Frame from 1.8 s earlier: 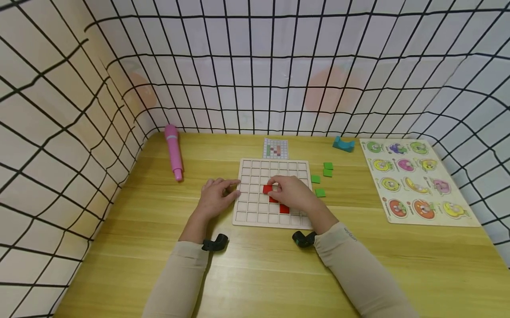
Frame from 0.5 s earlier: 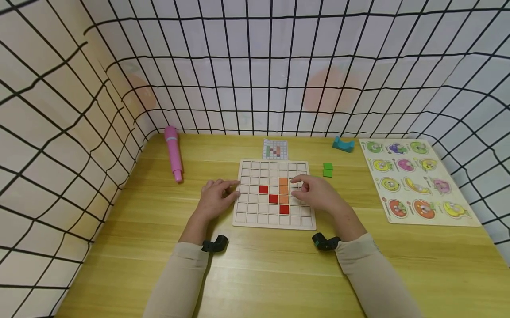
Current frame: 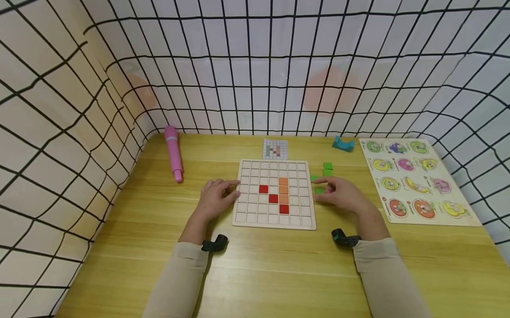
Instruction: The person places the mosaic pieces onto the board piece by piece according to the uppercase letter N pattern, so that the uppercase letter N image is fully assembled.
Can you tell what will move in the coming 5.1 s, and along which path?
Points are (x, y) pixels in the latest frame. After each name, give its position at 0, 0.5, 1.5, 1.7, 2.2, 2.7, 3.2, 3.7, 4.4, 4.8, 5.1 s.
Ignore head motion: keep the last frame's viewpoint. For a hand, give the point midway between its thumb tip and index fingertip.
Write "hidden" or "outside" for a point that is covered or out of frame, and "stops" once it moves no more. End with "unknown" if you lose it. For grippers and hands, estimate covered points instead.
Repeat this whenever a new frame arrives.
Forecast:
green square mosaic tile: (320, 191) (320, 192) (320, 193) (320, 191) (307, 184) (285, 184) (268, 183) (255, 180) stops
right hand: (317, 190) (323, 192) (323, 193) (323, 191) (310, 185) (288, 185) (271, 184) (259, 180) (258, 180) (259, 179) (272, 177)

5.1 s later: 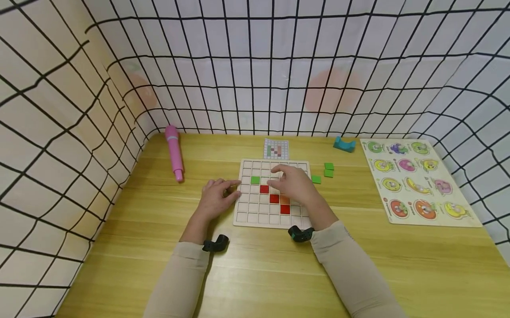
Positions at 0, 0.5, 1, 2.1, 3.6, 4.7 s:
green square mosaic tile: (316, 179) (316, 179) (316, 179) (316, 179) (284, 180) (256, 188)
right hand: (273, 177) (307, 176) (318, 178) (320, 180) (289, 181) (260, 188)

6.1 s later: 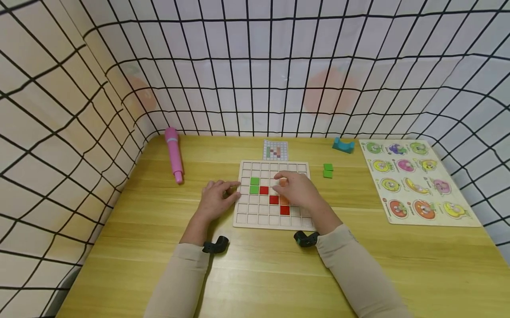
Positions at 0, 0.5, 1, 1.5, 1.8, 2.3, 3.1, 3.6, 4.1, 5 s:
green square mosaic tile: (328, 174) (327, 174) (327, 175) (326, 177) (326, 177) (327, 179) (326, 179) (325, 178) (307, 180) (266, 195)
right hand: (277, 183) (310, 178) (327, 175) (327, 178) (327, 177) (328, 178) (330, 179) (329, 178) (312, 181) (269, 197)

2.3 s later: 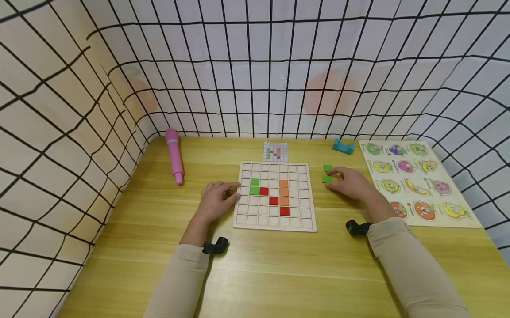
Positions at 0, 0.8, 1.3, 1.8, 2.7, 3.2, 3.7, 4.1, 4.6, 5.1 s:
green square mosaic tile: (327, 179) (326, 180) (325, 179) (307, 181) (266, 196) (254, 200) stops
right hand: (328, 179) (330, 179) (329, 179) (312, 182) (269, 197) (259, 199) (258, 199) (272, 191) (307, 185) (325, 180)

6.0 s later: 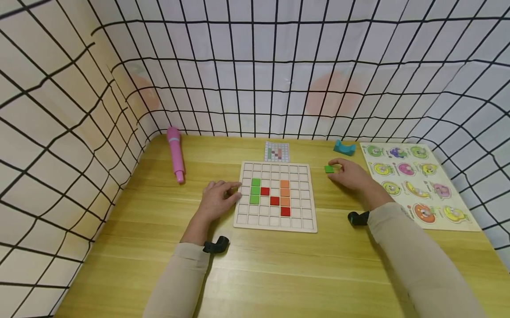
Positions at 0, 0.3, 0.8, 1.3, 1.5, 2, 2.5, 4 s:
green square mosaic tile: (329, 170) (329, 169) (329, 169) (330, 169) (329, 170) (324, 174) (314, 180) (264, 206)
right hand: (331, 169) (331, 169) (331, 169) (333, 169) (333, 170) (327, 175) (318, 182) (267, 208)

